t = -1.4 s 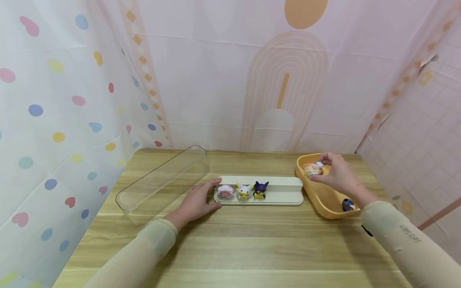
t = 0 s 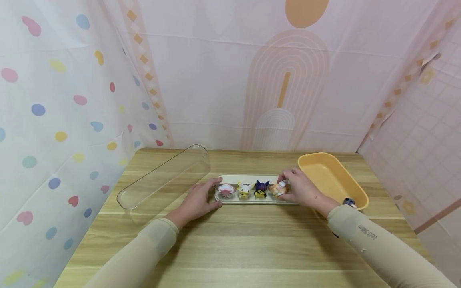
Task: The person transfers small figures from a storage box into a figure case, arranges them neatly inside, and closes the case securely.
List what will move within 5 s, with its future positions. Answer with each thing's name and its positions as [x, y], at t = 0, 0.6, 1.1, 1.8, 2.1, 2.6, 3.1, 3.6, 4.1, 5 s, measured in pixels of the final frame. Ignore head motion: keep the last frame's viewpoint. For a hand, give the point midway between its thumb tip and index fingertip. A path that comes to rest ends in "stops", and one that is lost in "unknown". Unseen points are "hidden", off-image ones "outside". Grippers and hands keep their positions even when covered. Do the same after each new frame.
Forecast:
small dark blue figure: [349, 203] [349, 203] [349, 203] [349, 203] [349, 203] [349, 203] [342, 194] [338, 192] [331, 186] [323, 187]
right hand: [268, 190] [266, 185] [284, 175] [331, 171] [340, 185] [338, 195] [328, 192] [323, 192] [317, 186] [309, 186]

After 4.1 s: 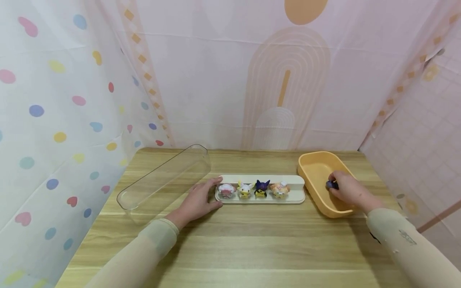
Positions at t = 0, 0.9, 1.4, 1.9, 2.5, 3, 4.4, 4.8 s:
small dark blue figure: [332, 186] [325, 186] [324, 186] [325, 181] [307, 178] [298, 189] [296, 192] [296, 192]
right hand: [318, 185] [310, 185] [308, 181] [310, 175] [295, 172] [285, 184] stops

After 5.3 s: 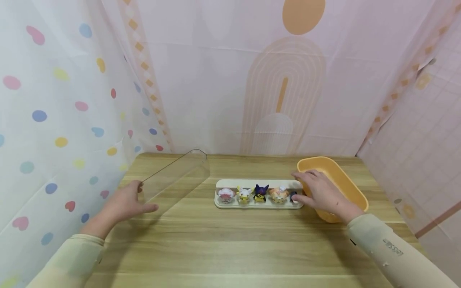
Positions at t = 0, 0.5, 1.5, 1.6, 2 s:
clear plastic case lid: [167, 186] [167, 185] [212, 166] [219, 166] [244, 172]
left hand: [141, 195] [141, 194] [169, 175] [175, 175] [195, 177]
right hand: [281, 185] [281, 183] [281, 173] [280, 171] [275, 168]

